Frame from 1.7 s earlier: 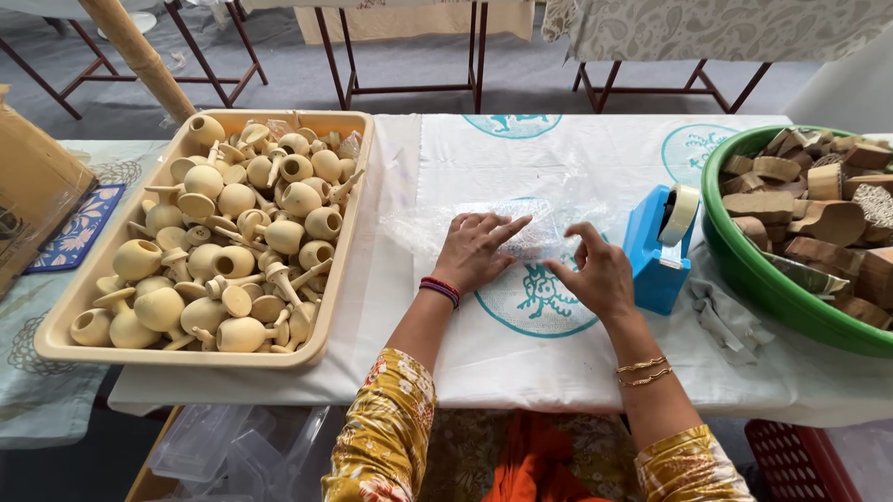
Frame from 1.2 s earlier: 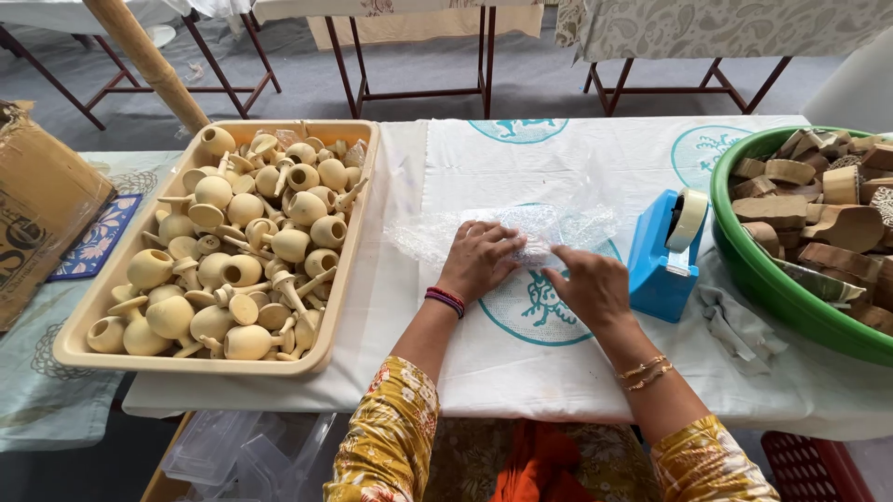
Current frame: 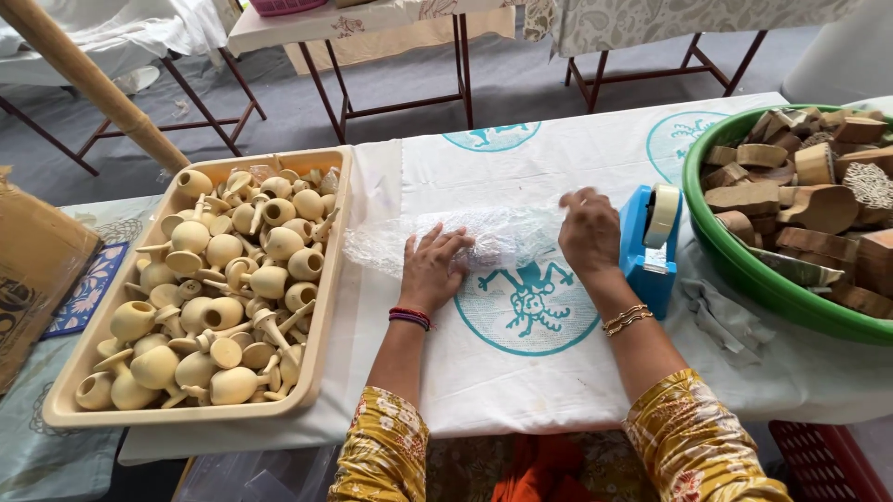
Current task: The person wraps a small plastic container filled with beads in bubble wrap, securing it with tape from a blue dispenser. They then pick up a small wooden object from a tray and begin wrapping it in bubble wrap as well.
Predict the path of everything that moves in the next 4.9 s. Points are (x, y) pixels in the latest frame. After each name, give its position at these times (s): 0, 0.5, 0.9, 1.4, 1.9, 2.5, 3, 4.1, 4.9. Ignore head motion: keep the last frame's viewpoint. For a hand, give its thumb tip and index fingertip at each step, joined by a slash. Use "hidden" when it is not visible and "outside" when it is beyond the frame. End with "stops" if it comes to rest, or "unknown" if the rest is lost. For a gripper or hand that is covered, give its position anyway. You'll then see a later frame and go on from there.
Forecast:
blue tape dispenser: (649, 251) (649, 251) (649, 251) (649, 251) (649, 251) (649, 251) (638, 243) (601, 152) (623, 177)
left hand: (465, 269)/(473, 246) (462, 266)/(468, 244) (459, 267)/(465, 243) (459, 267)/(463, 243) (454, 266)/(461, 242) (459, 275)/(461, 234) stops
right hand: (572, 219)/(559, 217) (563, 218)/(582, 184) (559, 199)/(564, 198) (556, 211)/(566, 182) (552, 202)/(510, 169) (511, 244)/(504, 229) (598, 280)/(703, 237) (587, 170)/(622, 153) (576, 171)/(583, 159)

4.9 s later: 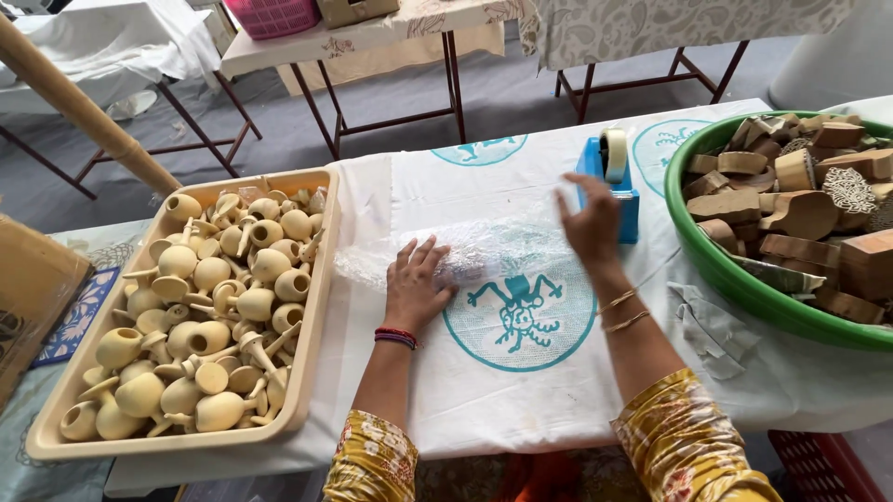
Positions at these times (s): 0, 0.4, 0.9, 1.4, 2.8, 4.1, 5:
right hand: (558, 190)/(564, 178) (651, 99)/(653, 119) (641, 128)/(642, 116) (625, 175)/(627, 167) (554, 233)/(561, 217) (470, 245)/(496, 224) (480, 247)/(521, 236)

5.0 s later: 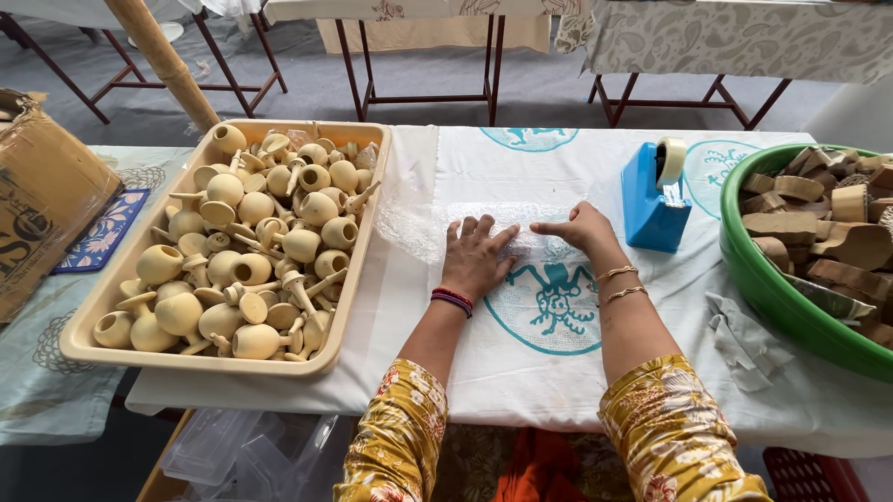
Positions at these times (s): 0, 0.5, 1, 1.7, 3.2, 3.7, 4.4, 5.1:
left hand: (512, 259)/(515, 225) (487, 265)/(476, 220) (415, 262)/(417, 254) (440, 240)/(460, 229) (430, 212)/(398, 229) (425, 236)/(407, 222) (407, 230)/(425, 211) (409, 226)/(386, 204)
right hand: (529, 228)/(567, 224) (569, 207)/(576, 195) (491, 266)/(484, 231) (494, 261)/(466, 241) (490, 276)/(467, 234) (456, 224)/(462, 231) (439, 256)/(430, 244) (437, 245)/(437, 246)

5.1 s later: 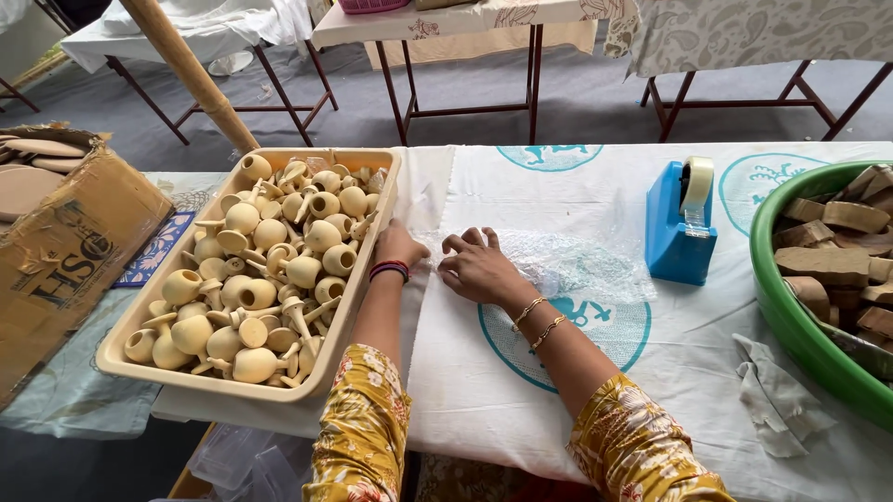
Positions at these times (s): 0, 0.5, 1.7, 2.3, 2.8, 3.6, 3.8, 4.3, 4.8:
bubble-wrapped bead container: (522, 262) (534, 259) (547, 252) (554, 253) (558, 258) (555, 258) stops
left hand: (422, 252)/(401, 229) (470, 234)/(456, 226) (524, 252)/(515, 236) (545, 279)/(519, 244) (516, 244)/(514, 234) (516, 245)/(524, 231) (514, 246)/(522, 232) (510, 250)/(519, 227) (518, 250)/(505, 208)
right hand: (441, 277)/(444, 277) (461, 265)/(480, 178) (516, 254)/(511, 242) (720, 196)/(744, 188) (719, 215)/(730, 222) (733, 202)/(726, 208) (722, 206)/(720, 211) (727, 236)/(748, 213) (606, 238)/(611, 235)

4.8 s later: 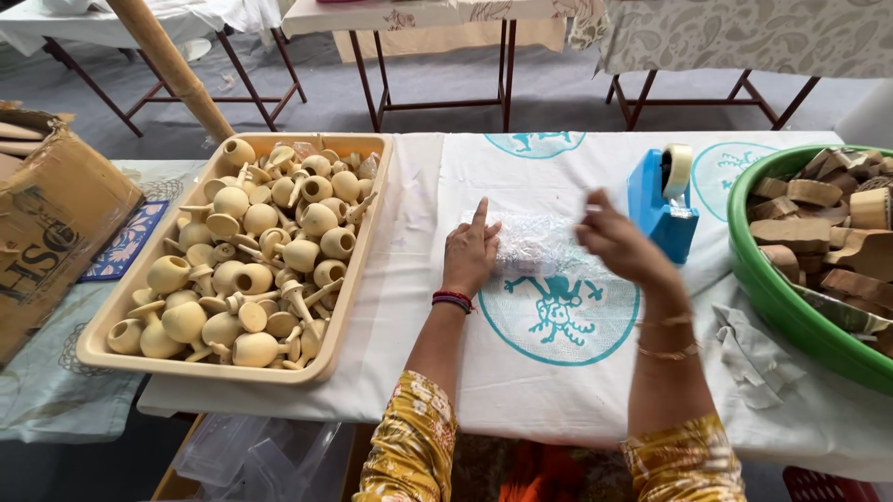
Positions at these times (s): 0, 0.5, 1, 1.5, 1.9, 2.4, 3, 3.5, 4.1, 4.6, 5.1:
bubble-wrapped bead container: (527, 244) (512, 244) (517, 243) (525, 251) (507, 250) (532, 236) (518, 266) (510, 286) (508, 294) stops
left hand: (495, 239)/(482, 199) (498, 241)/(478, 195) (497, 242)/(502, 220) (514, 266)/(496, 206) (471, 239)/(440, 227) (523, 262)/(494, 208) (495, 201)/(502, 209) (501, 232)/(496, 230) (490, 236)/(461, 212) (484, 222)/(477, 196) (502, 230)/(474, 200)
right hand: (579, 226)/(584, 223) (507, 235)/(513, 215) (522, 214)/(538, 213) (533, 252)/(550, 263) (532, 266)/(544, 259) (549, 219)/(567, 194) (523, 251)/(531, 207) (522, 226)/(520, 224) (517, 234)/(526, 209) (525, 224)/(530, 207) (512, 220)/(504, 220)

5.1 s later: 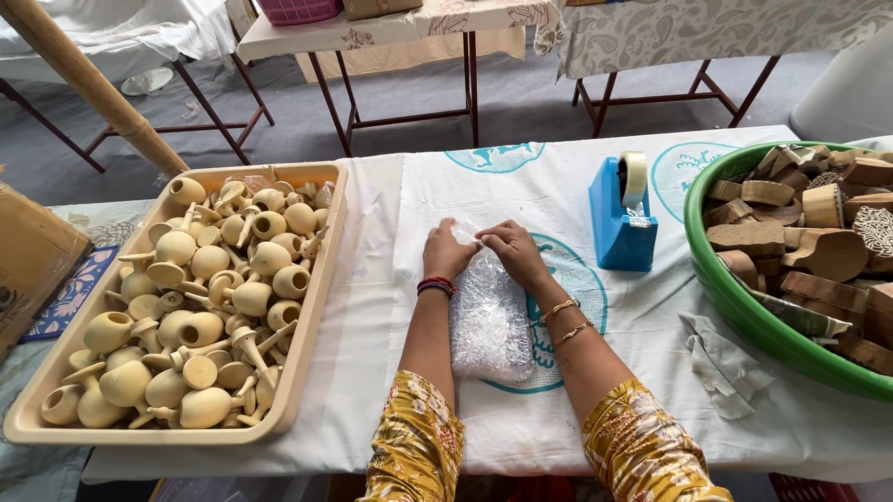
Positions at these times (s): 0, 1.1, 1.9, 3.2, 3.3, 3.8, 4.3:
bubble-wrapped bead container: (488, 312) (484, 306) (482, 303) (515, 255) (515, 256) (491, 241) (486, 246)
left hand: (478, 246)/(448, 218) (483, 263)/(491, 250) (486, 305)/(488, 295) (517, 305)/(517, 248) (513, 308)/(517, 253) (507, 289)/(492, 238) (505, 297)/(491, 244)
right hand: (485, 237)/(477, 236) (475, 263)/(479, 241) (492, 268)/(481, 251) (443, 464)/(437, 456) (456, 472)/(450, 464) (617, 170)/(628, 176) (637, 197)/(652, 195)

